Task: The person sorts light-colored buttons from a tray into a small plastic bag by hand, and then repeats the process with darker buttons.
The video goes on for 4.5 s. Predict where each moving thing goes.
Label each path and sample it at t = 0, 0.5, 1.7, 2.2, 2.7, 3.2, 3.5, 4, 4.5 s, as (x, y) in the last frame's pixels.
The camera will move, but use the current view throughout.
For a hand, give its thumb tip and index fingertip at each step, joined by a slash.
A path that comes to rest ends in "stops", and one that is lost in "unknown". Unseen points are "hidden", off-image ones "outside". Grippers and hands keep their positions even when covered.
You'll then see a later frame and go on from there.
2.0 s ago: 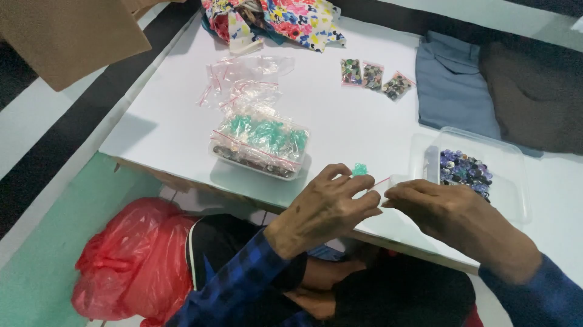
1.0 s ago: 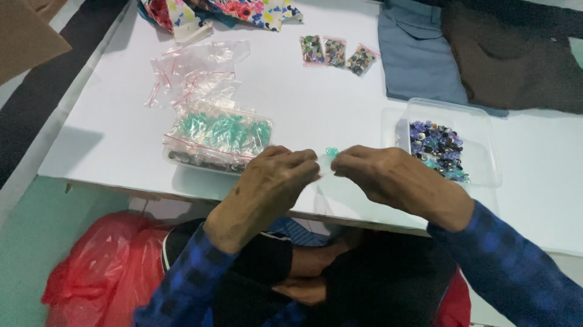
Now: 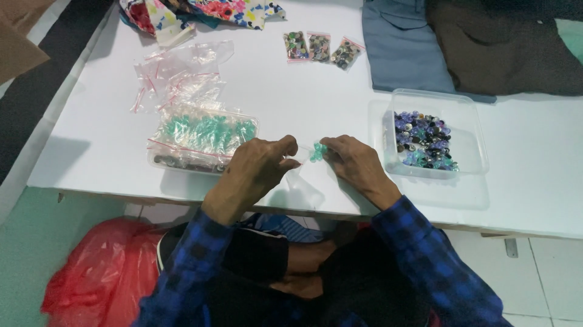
small clear zip bag: (300, 163) (292, 159) (287, 158) (288, 158) (284, 157) (288, 156) stops
bunch of mint-green buttons: (318, 152) (316, 151) (315, 154) (310, 158) (310, 158) (309, 154) (304, 151) (284, 168) (286, 168)
left hand: (294, 165)/(293, 155) (290, 161)/(289, 152) (282, 162)/(279, 149) (290, 159)/(288, 145) (282, 157)/(279, 145) (285, 158)/(282, 146) (290, 159)/(288, 145) (283, 159)/(278, 147) (286, 157)/(285, 150)
right hand: (329, 154)/(322, 142) (332, 146)/(330, 136) (329, 151)/(314, 144) (320, 138)/(314, 125) (321, 152)/(318, 138) (325, 153)/(321, 146) (309, 146)/(302, 137) (308, 158)/(303, 146) (311, 144)/(302, 133)

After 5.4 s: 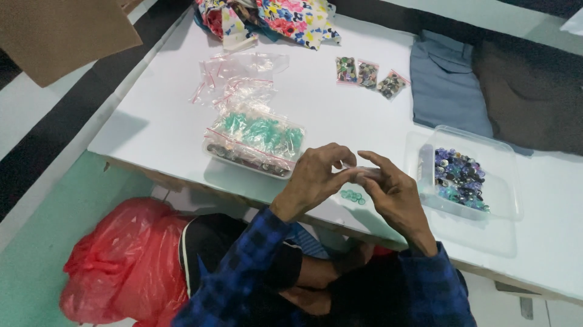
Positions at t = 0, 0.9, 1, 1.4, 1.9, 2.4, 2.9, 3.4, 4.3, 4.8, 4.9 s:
small clear zip bag: (356, 183) (353, 159) (348, 157) (332, 155) (317, 153) (253, 135) (233, 131) (235, 133) (241, 132) (253, 133) (253, 133)
bunch of mint-green buttons: (353, 195) (364, 170) (361, 167) (349, 151) (327, 152) (263, 128) (245, 122) (240, 127) (250, 127) (263, 127) (263, 127)
left hand: (362, 173)/(358, 162) (335, 151)/(329, 155) (323, 149)/(318, 152) (313, 159)/(301, 150) (301, 164)/(295, 165) (237, 145)/(224, 139) (239, 139)/(222, 129) (236, 143)/(233, 132) (235, 140)/(231, 128) (227, 140)/(225, 123) (229, 142)/(225, 127)
right hand: (359, 181)/(359, 150) (363, 175)/(363, 157) (366, 168)/(361, 151) (358, 159)/(358, 147) (339, 147)/(341, 132) (277, 114)/(279, 100) (248, 114)/(246, 96) (242, 142)/(237, 119) (248, 140)/(248, 115) (266, 121)/(265, 104) (281, 119)/(277, 106)

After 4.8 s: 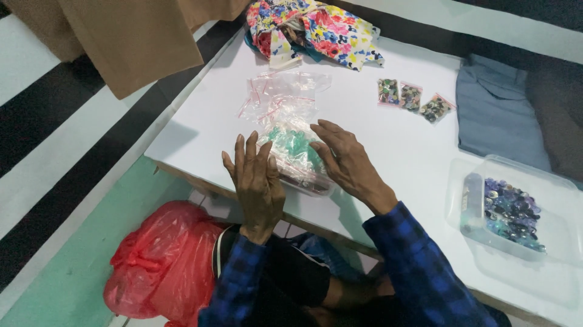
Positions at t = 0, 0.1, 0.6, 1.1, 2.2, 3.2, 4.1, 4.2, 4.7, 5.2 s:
left hand: (272, 159)/(271, 143) (275, 161)/(272, 147) (369, 212)/(372, 205) (452, 211)/(468, 202) (476, 209)/(493, 201) (494, 198)/(514, 195) (486, 204)/(521, 189) (485, 207)/(528, 189) (489, 205)/(519, 195) (485, 205)/(513, 195)
right hand: (311, 144)/(309, 126) (325, 143)/(322, 129) (380, 183)/(383, 170) (469, 193)/(468, 189) (495, 214)/(494, 190) (558, 191)/(557, 174) (515, 198)/(510, 191) (509, 198)/(506, 194) (540, 204)/(533, 194) (521, 213)/(511, 209)

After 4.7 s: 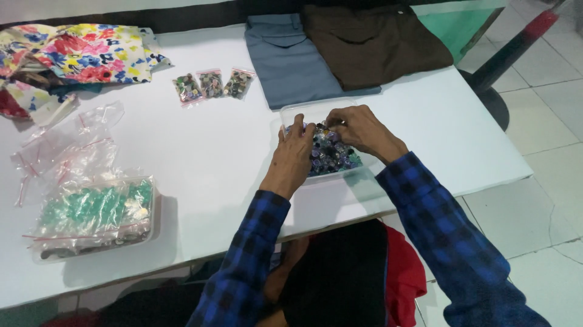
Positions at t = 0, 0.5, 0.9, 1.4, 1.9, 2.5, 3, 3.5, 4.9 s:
left hand: (300, 151)/(314, 130) (299, 153)/(312, 132) (305, 142)/(313, 136) (295, 131)/(309, 116) (294, 133)/(307, 118) (315, 137)/(318, 126) (312, 137)/(321, 124) (314, 134)/(319, 129) (228, 180)/(227, 174)
right hand: (333, 129)/(327, 123) (332, 141)/(327, 141) (336, 144)/(327, 145) (335, 130)/(324, 131) (326, 130)/(325, 132) (329, 130)/(312, 111) (343, 127)/(335, 125) (333, 137)/(336, 137) (235, 179)/(238, 170)

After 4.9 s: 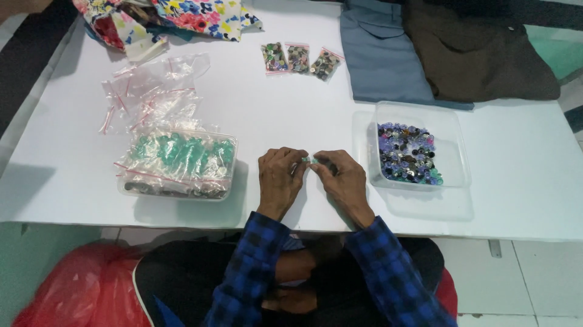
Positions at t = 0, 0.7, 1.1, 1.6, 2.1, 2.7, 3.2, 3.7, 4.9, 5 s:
mint-green button: hidden hidden hidden hidden hidden hidden (380, 151) (301, 163) (302, 169) (302, 168)
mint-green button: hidden hidden hidden hidden hidden hidden (401, 160) (313, 162) (310, 169) (310, 168)
left hand: (305, 163)/(306, 156) (316, 158)/(318, 145) (383, 158)/(394, 151) (385, 133)/(396, 132) (384, 140)/(395, 139) (407, 146)/(410, 151) (379, 155)/(383, 146) (299, 173)/(298, 160) (297, 174)/(303, 165) (297, 174)/(303, 165)
right hand: (313, 163)/(317, 155) (341, 178)/(347, 159) (413, 172)/(391, 173) (419, 154)/(405, 152) (422, 155)/(415, 150) (441, 153)/(433, 144) (398, 164)/(402, 153) (313, 173)/(318, 160) (309, 174)/(311, 157) (309, 173)/(311, 156)

